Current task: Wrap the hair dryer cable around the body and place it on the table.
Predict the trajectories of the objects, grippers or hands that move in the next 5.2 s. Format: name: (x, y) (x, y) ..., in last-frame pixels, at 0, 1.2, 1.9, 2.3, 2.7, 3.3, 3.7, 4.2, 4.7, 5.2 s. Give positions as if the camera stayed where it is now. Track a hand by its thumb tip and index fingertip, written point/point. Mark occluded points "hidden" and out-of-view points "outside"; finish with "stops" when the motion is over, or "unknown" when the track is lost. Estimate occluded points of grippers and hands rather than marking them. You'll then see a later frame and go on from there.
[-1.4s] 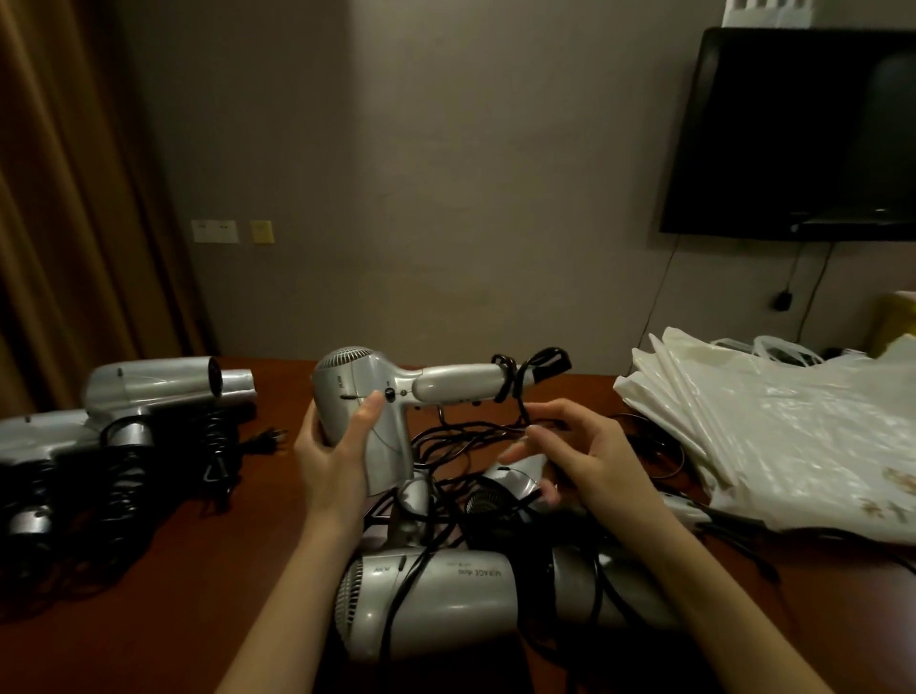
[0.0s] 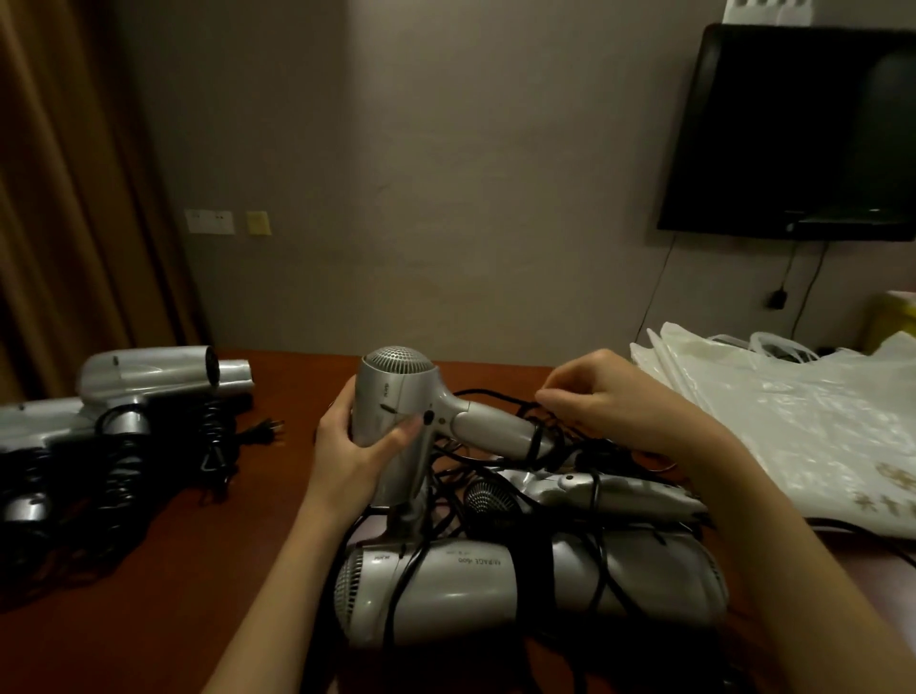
silver hair dryer with black cord: (425, 421) (402, 396) (429, 424) (406, 403) (406, 399) (396, 390) (436, 425) (442, 429) (411, 402) (382, 382)
left hand: (422, 418)/(406, 381) (393, 400)/(397, 387) (419, 422)/(415, 392) (417, 401)/(383, 380) (404, 398)/(387, 383) (389, 391)/(389, 387) (435, 431)/(430, 409) (438, 430)/(426, 385) (412, 404)/(388, 364) (392, 386)/(349, 357)
right hand: (529, 393)/(531, 413) (492, 452)/(504, 469) (557, 390)/(589, 412) (510, 422)/(502, 435) (501, 442)/(484, 412) (474, 419)/(503, 454) (528, 475)/(524, 472) (505, 417)/(566, 435) (537, 382)/(540, 408) (475, 392)/(454, 408)

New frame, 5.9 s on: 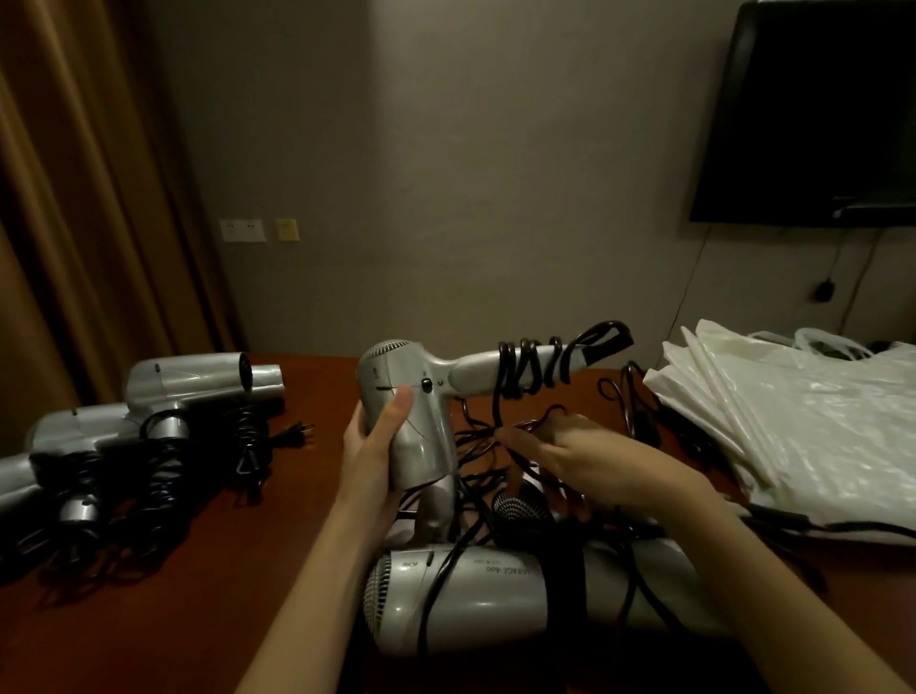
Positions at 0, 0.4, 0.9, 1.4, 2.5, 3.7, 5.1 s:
silver hair dryer with black cord: (426, 388) (469, 432) (465, 419) (428, 392) (457, 416) (408, 385) (476, 425)
left hand: (427, 388)/(412, 379) (461, 431)/(463, 407) (467, 428)/(438, 369) (438, 398)/(392, 356) (444, 414)/(444, 388) (423, 384)/(377, 361) (467, 435)/(454, 383)
right hand: (499, 428)/(531, 481) (558, 450)/(571, 464) (551, 388)/(546, 413) (531, 402)/(514, 378) (557, 442)/(560, 448) (495, 427)/(482, 406) (564, 402)/(629, 394)

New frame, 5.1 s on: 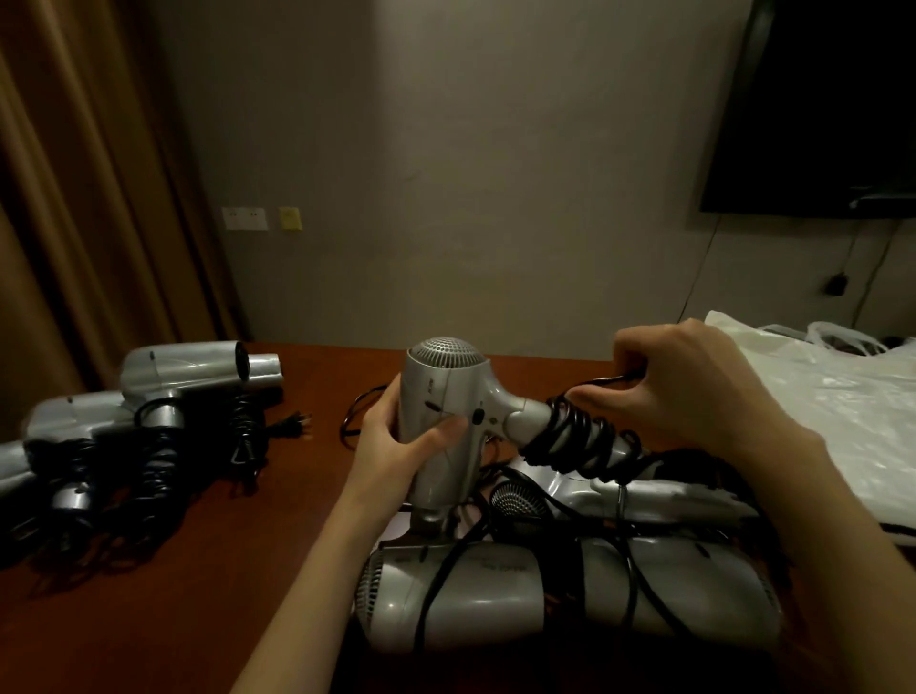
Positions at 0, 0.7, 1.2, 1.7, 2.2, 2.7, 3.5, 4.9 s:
silver hair dryer with black cord: (474, 418) (420, 381) (403, 377) (425, 388) (455, 423) (421, 394) (387, 371) (394, 371)
left hand: (464, 428)/(452, 374) (437, 382)/(390, 356) (398, 375)/(376, 359) (415, 388)/(420, 376) (436, 426)/(441, 392) (410, 399)/(397, 360) (392, 373)/(357, 352) (383, 377)/(392, 375)
right hand: (565, 395)/(634, 388) (539, 370)/(530, 391) (550, 380)/(522, 411) (548, 419)/(591, 435) (596, 436)/(634, 445) (587, 364)/(579, 367) (536, 371)/(510, 361) (547, 398)/(547, 365)

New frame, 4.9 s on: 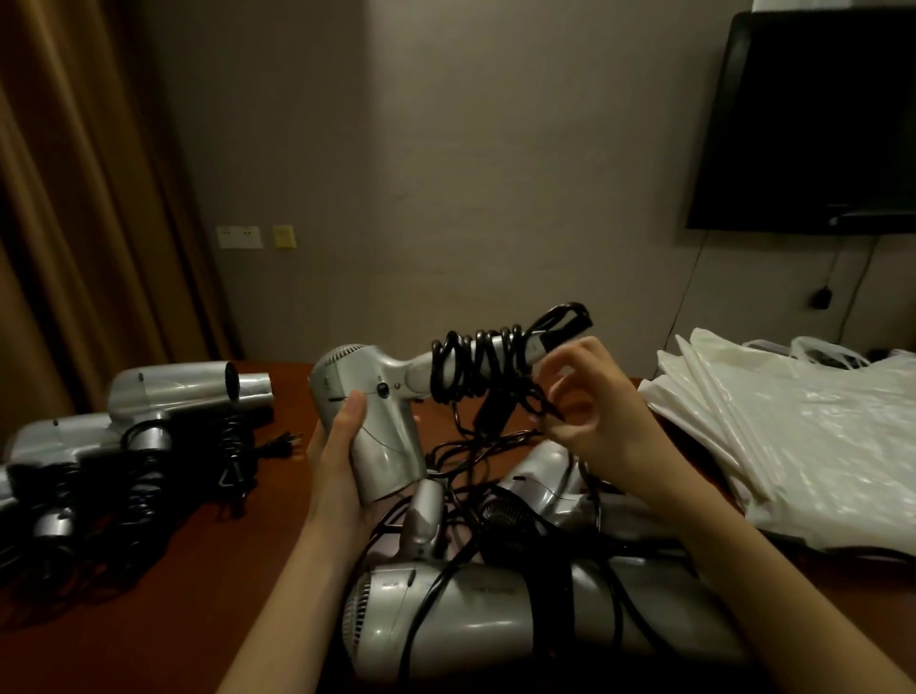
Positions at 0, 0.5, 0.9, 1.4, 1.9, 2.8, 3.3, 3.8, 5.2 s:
silver hair dryer with black cord: (382, 392) (373, 393) (375, 394) (376, 397) (374, 395) (379, 395) (387, 396) (386, 396) (407, 406)
left hand: (371, 398)/(381, 394) (358, 394)/(365, 390) (355, 396)/(364, 392) (365, 394)/(363, 392) (362, 396)/(360, 389) (367, 396)/(364, 391) (374, 397)/(371, 385) (378, 393)/(358, 382) (390, 408)/(401, 394)
right hand: (534, 417)/(534, 385) (545, 410)/(535, 390) (542, 410)/(531, 377) (540, 389)/(549, 321) (558, 390)/(540, 378) (564, 425)/(551, 385) (535, 401)/(557, 380) (550, 354)/(530, 358) (555, 381)/(567, 372)

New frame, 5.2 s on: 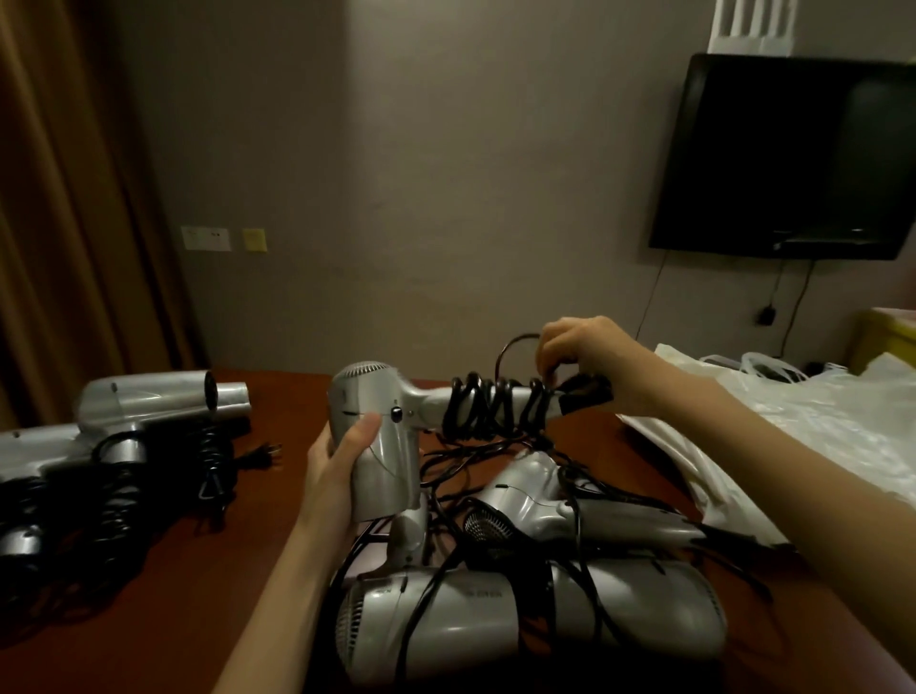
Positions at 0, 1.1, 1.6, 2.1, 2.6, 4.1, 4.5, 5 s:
silver hair dryer with black cord: (396, 418) (417, 428) (371, 416) (415, 433) (386, 417) (441, 452) (412, 435) (371, 423)
left hand: (384, 420)/(389, 406) (407, 429)/(402, 410) (366, 414)/(341, 409) (404, 436)/(404, 410) (389, 418)/(361, 397) (431, 453)/(423, 412) (404, 440)/(394, 399) (388, 419)/(361, 401)
right hand: (536, 394)/(546, 386) (567, 356)/(592, 363) (536, 384)/(548, 416) (516, 430)/(523, 430) (497, 396)/(485, 351) (522, 452)/(536, 446) (475, 387)/(491, 404) (418, 427)/(401, 402)

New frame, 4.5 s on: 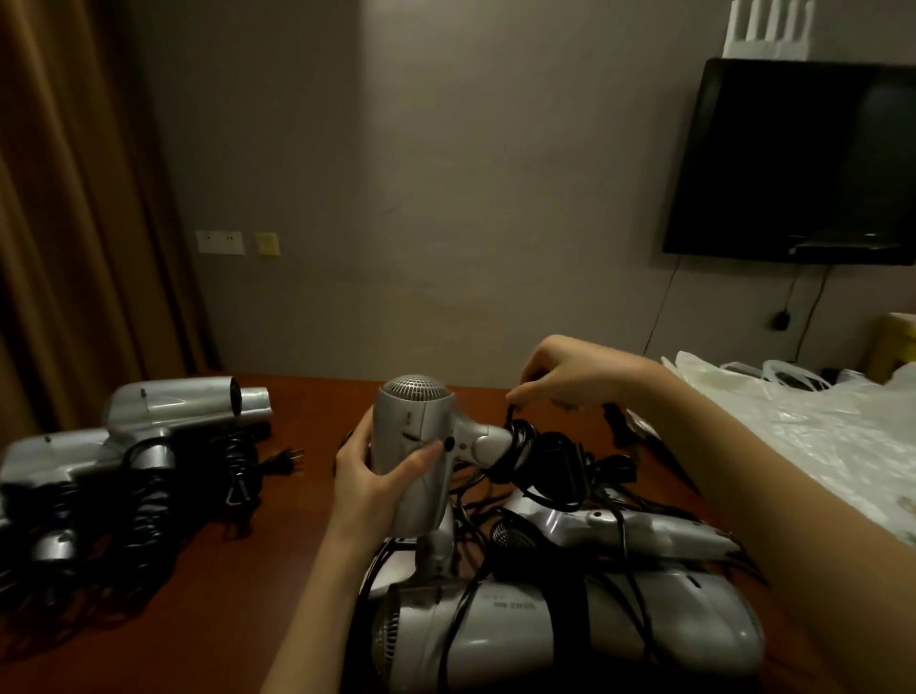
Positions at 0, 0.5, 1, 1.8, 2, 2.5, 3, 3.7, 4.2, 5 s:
silver hair dryer with black cord: (445, 445) (404, 432) (334, 415) (217, 555) (207, 535) outside outside outside stops
silver hair dryer with black cord: (459, 627) (459, 627) (459, 627) (459, 627) (459, 627) (459, 627) (459, 627) (459, 627) (458, 613) (296, 542)
left hand: (440, 451)/(425, 408) (419, 429)/(390, 410) (326, 412)/(331, 413) (227, 530)/(231, 508) (75, 418)/(97, 428) outside outside (276, 561)/(270, 528) (464, 541)/(440, 552) (393, 440)/(378, 402)
right hand: (503, 396)/(519, 413) (448, 436)/(430, 411) (383, 481)/(391, 456) (235, 557)/(237, 550) (221, 539)/(243, 519) (12, 486)/(27, 491) outside (338, 498)/(324, 500) (446, 509)/(428, 495) (464, 426)/(455, 442)

